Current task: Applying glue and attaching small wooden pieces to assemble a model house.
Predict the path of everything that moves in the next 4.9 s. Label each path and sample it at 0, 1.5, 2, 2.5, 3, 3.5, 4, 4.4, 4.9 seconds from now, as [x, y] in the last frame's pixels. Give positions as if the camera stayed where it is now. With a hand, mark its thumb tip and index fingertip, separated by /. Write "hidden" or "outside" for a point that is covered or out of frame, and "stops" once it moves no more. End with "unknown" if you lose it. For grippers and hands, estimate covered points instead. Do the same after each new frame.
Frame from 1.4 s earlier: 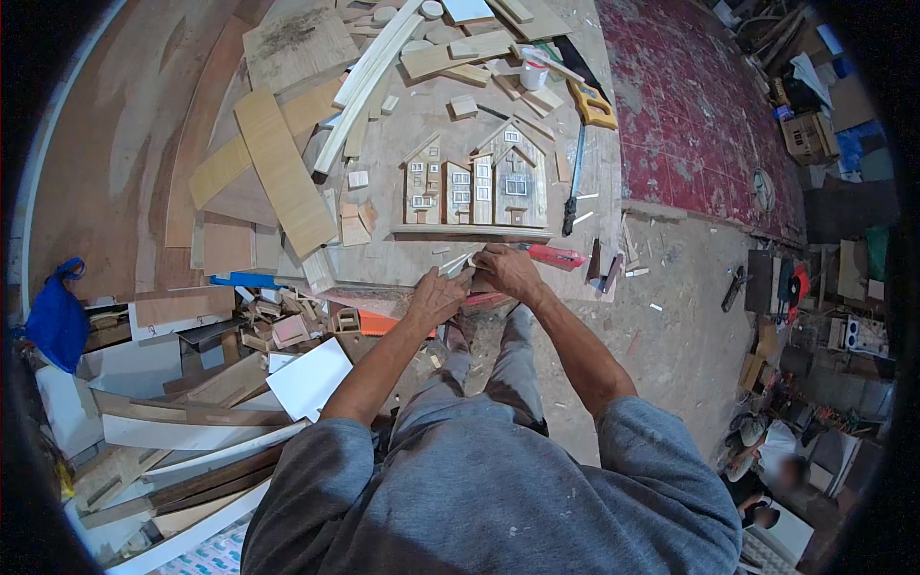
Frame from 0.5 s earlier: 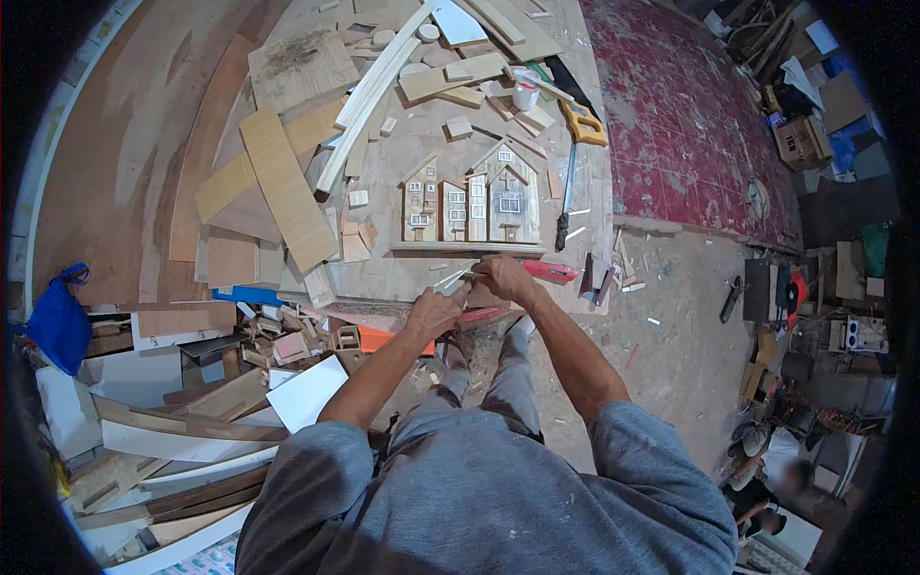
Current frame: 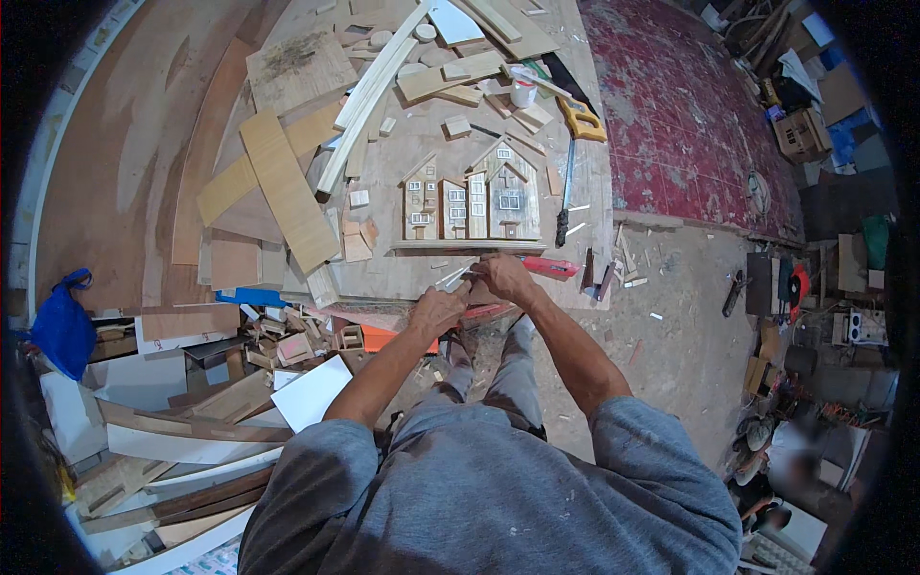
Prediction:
red utility knife: [548, 267] [548, 267] [548, 267] [548, 267] [548, 267] [541, 266] [525, 300] [493, 296] [494, 293]
thin pale wooden strip: [454, 276] [467, 275] [472, 283] stops
left hand: [453, 308]/[460, 296] [460, 275]/[459, 268] [471, 278]/[456, 278] [470, 279]/[460, 273] [468, 279]/[457, 274] stops
right hand: [481, 277]/[476, 272] [478, 284]/[483, 299] [475, 284]/[480, 298] [479, 289]/[483, 292] [471, 283]/[477, 289] [571, 271]/[572, 258] [533, 303]/[534, 295] [497, 299]/[507, 296] [502, 298]/[510, 294]

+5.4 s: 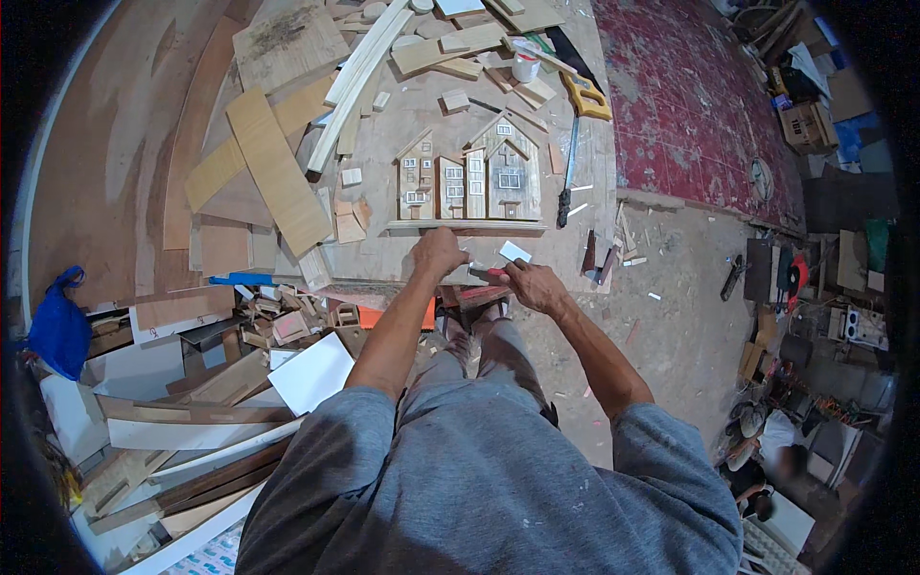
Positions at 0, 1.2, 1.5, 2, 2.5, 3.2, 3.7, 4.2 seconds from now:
red utility knife: [496, 275] [496, 271] [506, 275] [537, 258] [551, 247] [561, 252] stops
left hand: [469, 261]/[450, 255] [467, 262]/[453, 253] [467, 260]/[454, 251] [464, 262]/[458, 260] [449, 266]/[451, 258] [463, 261]/[466, 246] [464, 260]/[465, 258] [451, 258]/[449, 254]
right hand: [504, 279]/[512, 273] [506, 281]/[513, 274] [515, 282]/[523, 275] [547, 270]/[552, 260] [576, 255]/[573, 238] [594, 320]/[597, 306] [586, 362]/[589, 351] [602, 317]/[607, 304]

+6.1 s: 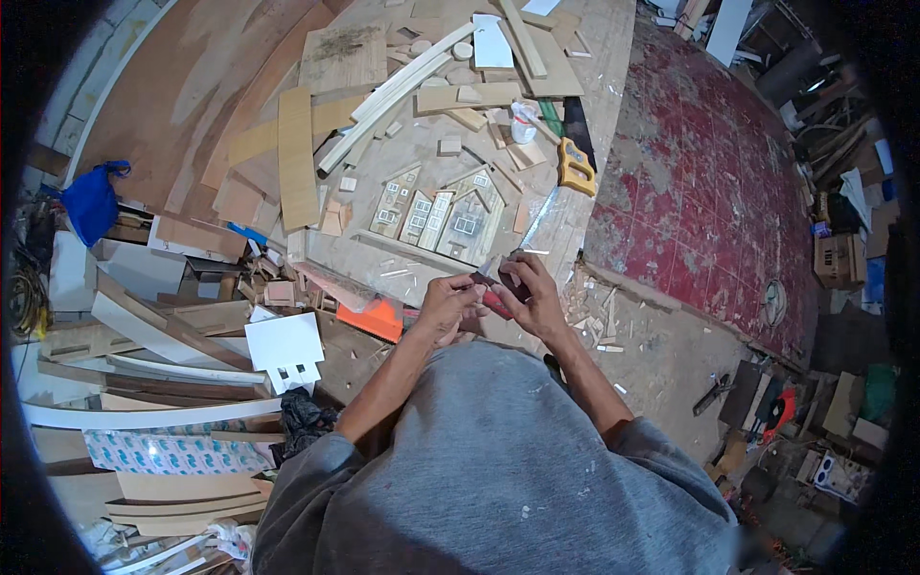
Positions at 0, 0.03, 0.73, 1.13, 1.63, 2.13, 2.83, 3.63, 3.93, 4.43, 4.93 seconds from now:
folded dark sandpaper: [509, 276] [509, 276] [477, 264] [480, 244] [464, 237] [455, 239] [537, 309] [539, 337] [538, 333] [463, 268] [432, 268]
thin pale wooden strip: [476, 289] [476, 289] [468, 281] [463, 272] [459, 265] [456, 263] hidden hidden hidden [450, 279] [436, 291]
left hand: [484, 289]/[490, 282] [484, 289]/[489, 282] [471, 280]/[478, 271] [456, 268]/[466, 257] [453, 265]/[462, 257] [448, 259]/[458, 252] [402, 308]/[404, 302] [419, 289]/[421, 275] [421, 286]/[421, 272] [448, 284]/[454, 266] [441, 292]/[448, 280]
right hand: [498, 289]/[505, 266] [497, 290]/[504, 267] [491, 283]/[496, 261] [491, 269]/[502, 246] [482, 268]/[485, 247] [476, 268]/[479, 243] [547, 316]/[556, 307] [548, 343]/[559, 335] [546, 340]/[556, 332] [475, 294]/[488, 269] [457, 292]/[457, 269]

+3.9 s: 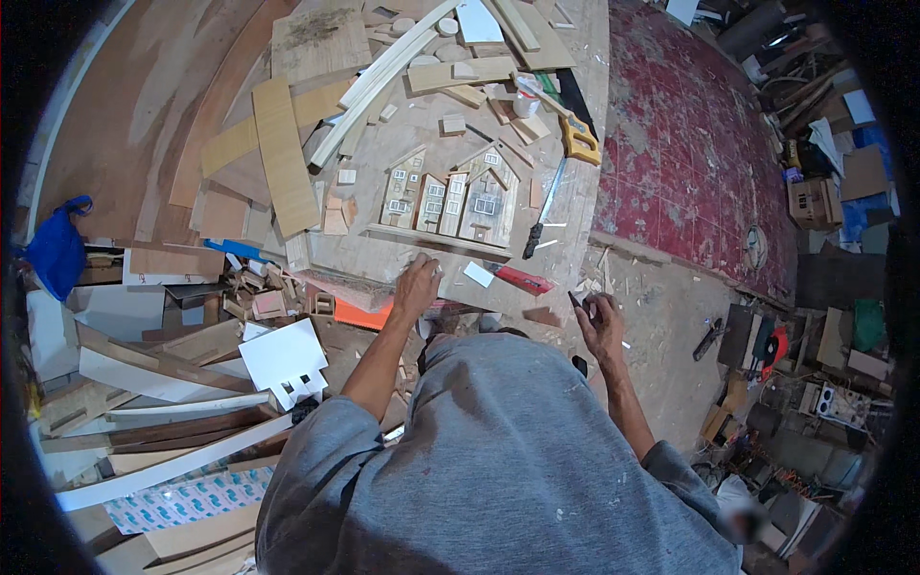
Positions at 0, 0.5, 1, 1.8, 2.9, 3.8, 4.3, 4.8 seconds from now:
folded dark sandpaper: [582, 306] [527, 252] [506, 255] [533, 236] [515, 257] [520, 249] [536, 249] [521, 246]
thin pale wooden strip: hidden [494, 266] [492, 281] [497, 277] [504, 285] [497, 279] [503, 269] [500, 266]
left hand: [441, 274]/[438, 260] [496, 270]/[495, 251] [499, 282]/[502, 267] [498, 283]/[499, 267] [497, 285]/[505, 274] [499, 279]/[501, 262] [490, 264]/[492, 249] [494, 256]/[494, 249]
right hand: [581, 310]/[590, 302] [530, 278]/[540, 251] [518, 279]/[521, 256] [539, 263]/[545, 238] [527, 289]/[531, 264] [537, 273]/[541, 248] [541, 271]/[549, 248] [520, 268]/[537, 248]

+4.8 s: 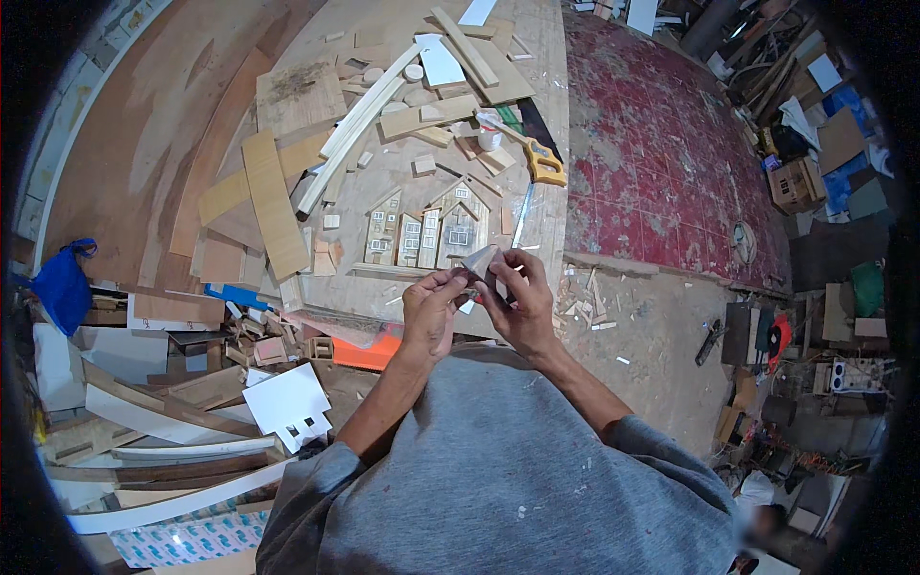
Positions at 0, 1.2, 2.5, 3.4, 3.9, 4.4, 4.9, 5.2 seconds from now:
folded dark sandpaper: [483, 264] [538, 270] [543, 277] stops
left hand: [461, 277]/[462, 271] [411, 324]/[410, 322] [411, 316]/[413, 314] [419, 306]/[415, 304] [387, 300]/[383, 292] [362, 284]/[359, 263] stops
right hand: [485, 285]/[497, 264] [535, 270]/[546, 262] [532, 350]/[534, 343] [517, 409]/[521, 407] [527, 385]/[533, 381] [488, 289]/[495, 280] [489, 289]/[492, 290] [490, 292]/[495, 290]

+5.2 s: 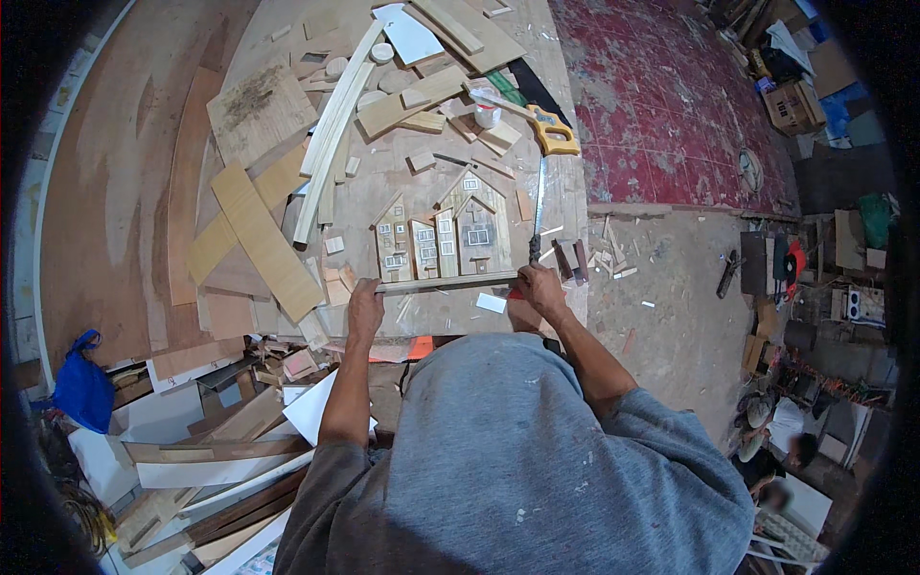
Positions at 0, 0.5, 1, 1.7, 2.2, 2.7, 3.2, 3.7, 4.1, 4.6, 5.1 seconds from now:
left hand: [379, 294]/[380, 279] [380, 294]/[379, 282] [383, 295]/[381, 283] [382, 295]/[380, 280] [383, 292]/[382, 274] [391, 300]/[373, 290] [434, 283]/[428, 289] [434, 286]/[433, 293] stops
right hand: [517, 282]/[522, 278] [518, 282]/[519, 277] [521, 282]/[522, 276] [518, 283]/[522, 276] [518, 282]/[521, 277] [516, 283]/[523, 278] [517, 283]/[522, 272] [470, 179]/[466, 167] [469, 183]/[466, 178] [435, 209]/[434, 204] [422, 223]/[429, 218]

